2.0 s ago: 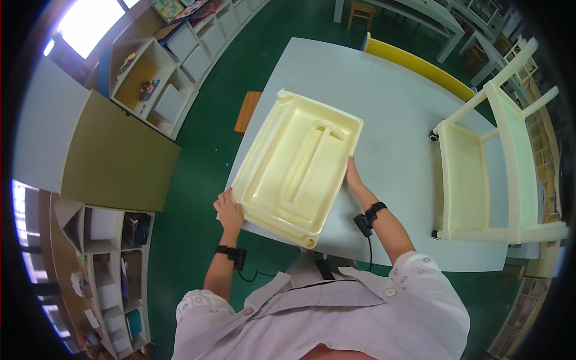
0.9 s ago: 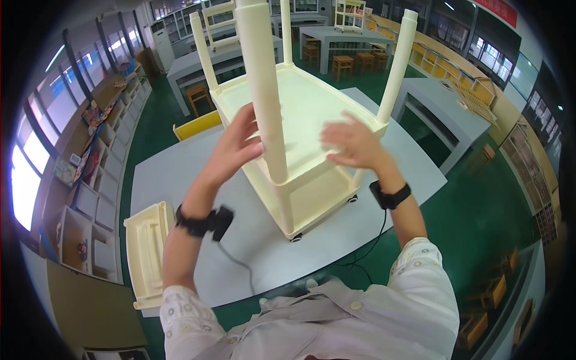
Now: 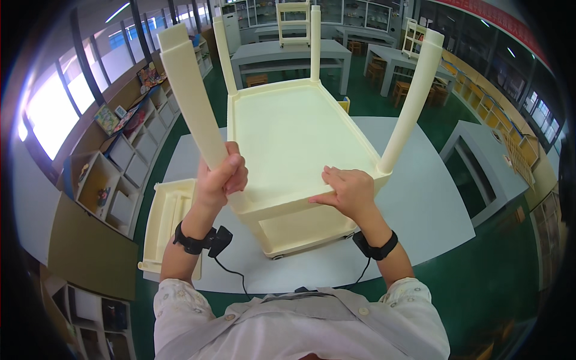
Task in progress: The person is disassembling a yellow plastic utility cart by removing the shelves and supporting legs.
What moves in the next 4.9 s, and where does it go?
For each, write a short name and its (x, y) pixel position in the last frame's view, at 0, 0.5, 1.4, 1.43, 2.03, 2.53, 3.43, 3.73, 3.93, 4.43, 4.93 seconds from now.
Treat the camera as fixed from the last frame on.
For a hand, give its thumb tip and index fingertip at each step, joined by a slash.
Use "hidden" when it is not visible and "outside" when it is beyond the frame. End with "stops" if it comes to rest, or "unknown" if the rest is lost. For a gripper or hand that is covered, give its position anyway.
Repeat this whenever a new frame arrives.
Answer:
flat yellow cart shelf: (301, 142) (290, 139) (285, 141) (285, 141) (285, 147) (290, 144) (275, 142) (273, 141) (273, 140) (282, 139) (287, 141)
yellow wheeled cart base: (304, 230) (296, 227) (293, 223) stops
yellow plastic cart leg: (198, 108) (174, 118) (177, 118) (176, 120) (186, 121) (191, 216) hidden hidden hidden hidden hidden
yellow plastic cart leg: (412, 102) (412, 102) (412, 102) (412, 102) (412, 102) (412, 102) (369, 105) (356, 110) (361, 111) (372, 122) (393, 113)
left hand: (232, 155)/(225, 169) (179, 165)/(214, 186) (206, 163)/(210, 179) (209, 157)/(211, 174) (195, 127)/(186, 134) (189, 233)/(183, 224) (294, 181)/(288, 179) (289, 177)/(283, 176) (292, 178)/(283, 178) (291, 183)/(281, 186) (291, 186)/(282, 190)
right hand: (310, 198)/(330, 174) (289, 194)/(315, 174) (282, 194)/(307, 171) (282, 193)/(307, 170) (287, 190)/(309, 169) (288, 194)/(310, 172) (341, 132)/(351, 129) (338, 155)/(335, 140) (329, 134)/(344, 131) (349, 164)/(344, 153) (369, 165)/(358, 167)

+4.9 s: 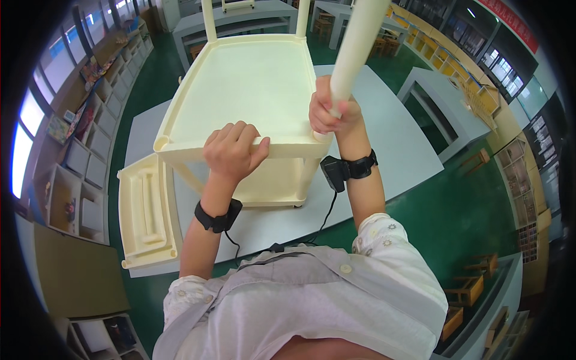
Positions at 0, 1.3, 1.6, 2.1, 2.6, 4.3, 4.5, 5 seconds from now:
flat yellow cart shelf: (245, 94) (235, 113) (236, 112) (202, 127) (227, 117) (227, 105) (232, 103) (233, 100)
yellow wheeled cart base: (270, 182) (255, 180) (258, 183) (253, 204) (265, 179) (259, 172) stops
yellow plastic cart leg: (356, 49) (112, 193) (153, 207) (157, 208) hidden hidden hidden hidden
yellow plastic cart leg: (303, 18) (303, 18) (303, 18) (303, 18) (334, 29) (346, 53) (344, 57) (346, 52)
left hand: (260, 132)/(251, 138) (132, 232)/(119, 218) (151, 230)/(149, 216) (155, 231)/(153, 229) (151, 212)/(136, 191) (211, 142)/(220, 124) stops
right hand: (340, 95)/(327, 101) (331, 133)/(308, 116) (333, 136)/(301, 126) (265, 185)/(252, 142) (319, 31)/(331, 31) (323, 84)/(331, 90) (321, 71)/(328, 79) (333, 94)/(339, 95)

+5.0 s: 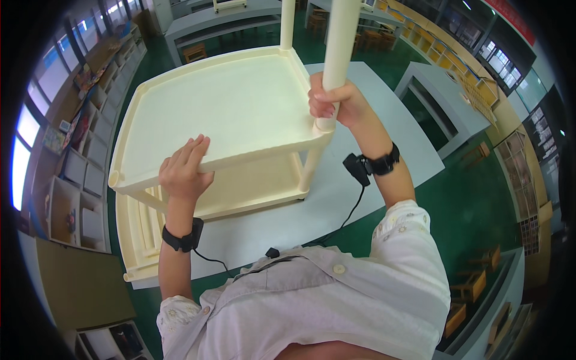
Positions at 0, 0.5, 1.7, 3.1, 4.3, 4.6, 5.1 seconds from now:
flat yellow cart shelf: (220, 112) (185, 131) (189, 129) (181, 130) (213, 109) stops
yellow wheeled cart base: (252, 187) (252, 187) (216, 205) (230, 206) (255, 197) stops
yellow plastic cart leg: (337, 58) (303, 173) hidden hidden hidden hidden hidden
yellow plastic cart leg: (287, 24) (287, 24) (287, 24) (261, 43) (322, 46) (337, 43) (388, 32)
left hand: (197, 157)/(206, 138) (264, 221)/(249, 171) (234, 184)/(229, 164) (210, 181)/(192, 173) (234, 159)/(225, 155) stops
right hand: (325, 103)/(332, 104) (252, 192)/(233, 140) (294, 168)/(286, 156) (245, 119)/(262, 118) (309, 129)/(315, 119) (299, 104)/(314, 100) (396, 57)/(380, 53)

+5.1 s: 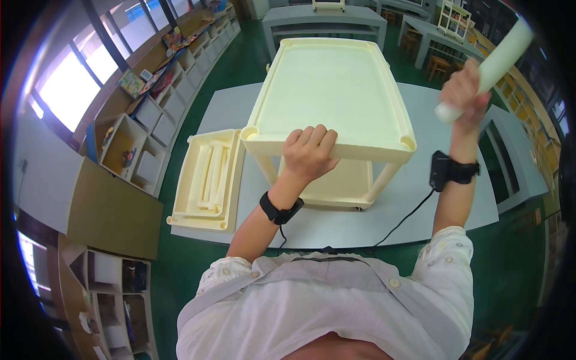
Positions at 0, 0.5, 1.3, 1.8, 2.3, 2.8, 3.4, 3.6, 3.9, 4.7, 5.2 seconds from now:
flat yellow cart shelf: (328, 94) (346, 94) (330, 100) (320, 100) (342, 105) (339, 97) (343, 98) (348, 104) (334, 108) (341, 108) (323, 114)
yellow wheeled cart base: (337, 184) (337, 184) (326, 183) (288, 181) (360, 180) (338, 177) (333, 178) (332, 180) (332, 185) (351, 195) (334, 198)
yellow plastic cart leg: (486, 72) (326, 69) (203, 169) hidden hidden hidden hidden hidden hidden hidden hidden
left hand: (329, 143)/(328, 140) (337, 180)/(325, 140) (215, 177)/(203, 167) (361, 195)/(344, 149) (307, 184)/(269, 140) (279, 161)/(300, 156) (250, 164)/(280, 164) (244, 157)/(273, 155) (212, 142)/(241, 149) (324, 188)/(333, 175) (265, 188)/(290, 181)
right hand: (489, 95)/(477, 88) (316, 159)/(309, 129) (420, 140)/(410, 142) (351, 172)/(357, 156) (311, 185)/(309, 156) (323, 145)/(338, 131) (308, 137)/(331, 123) (320, 141)/(337, 128) (424, 160)/(429, 147) (349, 172)/(348, 142) (320, 170)/(344, 155)

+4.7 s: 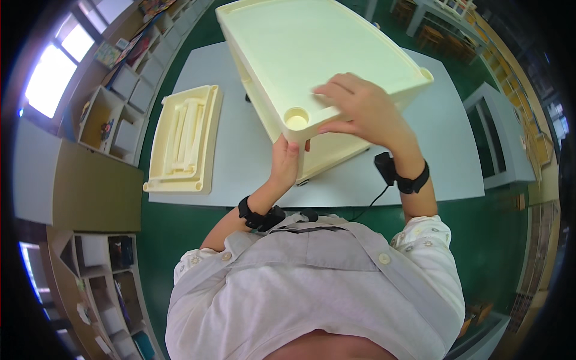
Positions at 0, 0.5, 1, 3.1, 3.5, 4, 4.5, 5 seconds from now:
flat yellow cart shelf: (315, 54) (303, 59) (307, 61) (319, 63) (328, 69) (319, 64) outside (100, 71)
yellow wheeled cart base: (328, 151) (313, 154) (309, 154) (302, 142) (315, 152) (316, 159) (308, 125) (353, 130)
left hand: (297, 142)/(308, 129) (232, 144)/(261, 136) (206, 124)/(239, 131) (195, 94)/(204, 84) (284, 127)/(273, 109) (335, 128)/(320, 103) outside (82, 80)/(78, 84)
right hand: (324, 124)/(323, 91) (292, 121)/(319, 105) (357, 125)/(361, 100) (355, 103)/(373, 92) (426, 138)/(404, 129) (414, 153)/(384, 136) (405, 128)/(396, 133) (459, 142)/(450, 147)

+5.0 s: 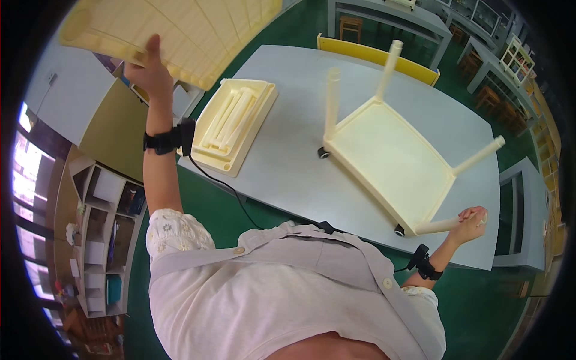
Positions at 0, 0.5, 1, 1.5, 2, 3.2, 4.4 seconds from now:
deep yellow plastic tray: (231, 124) (231, 124) (231, 124) (231, 124) (231, 124) (223, 119) (302, 137)
flat yellow cart shelf: (176, 31) (339, 110) (306, 148) (305, 149) (300, 145) (313, 144) (285, 205)
yellow wheeled cart base: (389, 166) (422, 169) (419, 170) (420, 168) (417, 163) stops
left hand: (157, 33)/(151, 35) (269, 116)/(264, 108) (265, 148)/(274, 150) (265, 140)/(266, 140) (256, 164)/(263, 153) (202, 149)/(202, 142) (256, 161)/(255, 156)
right hand: (482, 205)/(473, 208) (488, 211)/(479, 213) (493, 220)/(483, 221) (494, 221)/(483, 222) (459, 215)/(468, 213) (270, 130)/(276, 128) (345, 150)/(345, 147)

